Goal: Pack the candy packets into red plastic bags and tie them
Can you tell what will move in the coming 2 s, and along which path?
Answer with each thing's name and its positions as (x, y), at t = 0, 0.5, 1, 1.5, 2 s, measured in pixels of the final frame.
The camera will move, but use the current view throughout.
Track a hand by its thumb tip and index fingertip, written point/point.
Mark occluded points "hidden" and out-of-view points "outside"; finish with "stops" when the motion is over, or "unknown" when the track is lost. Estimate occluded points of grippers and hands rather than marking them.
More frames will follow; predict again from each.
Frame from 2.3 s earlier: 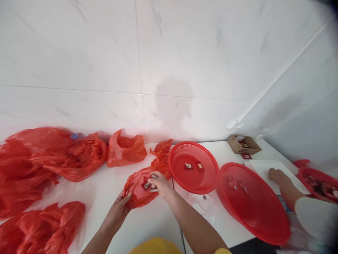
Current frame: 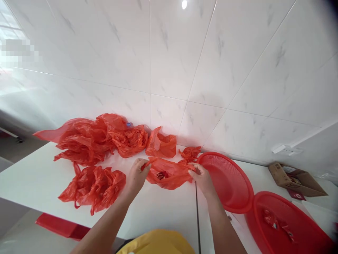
red plastic bag: (168, 174) (173, 186) (166, 206) (166, 206) (169, 204)
handful of red candy packets: (162, 175) (174, 187) hidden hidden hidden
left hand: (149, 164)/(150, 167) (164, 171)/(160, 173) (167, 187)/(171, 187) (166, 188)/(166, 190) (154, 209)/(153, 209)
right hand: (190, 169)/(190, 168) (187, 167)/(181, 167) (171, 177)/(171, 186) (172, 190)/(169, 183) (182, 185)/(179, 185)

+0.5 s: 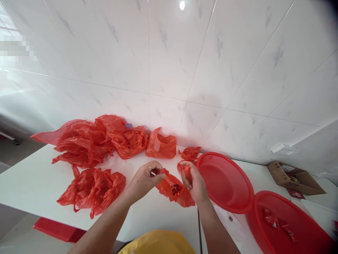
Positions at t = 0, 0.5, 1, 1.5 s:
red plastic bag: (174, 188) (167, 207) (167, 207) (170, 206)
left hand: (165, 173)/(161, 175) (168, 188)/(172, 189) (167, 189)/(167, 192) (155, 211)/(154, 211)
right hand: (188, 168)/(182, 169) (172, 178)/(172, 187) (173, 191)/(169, 184) (183, 186)/(179, 186)

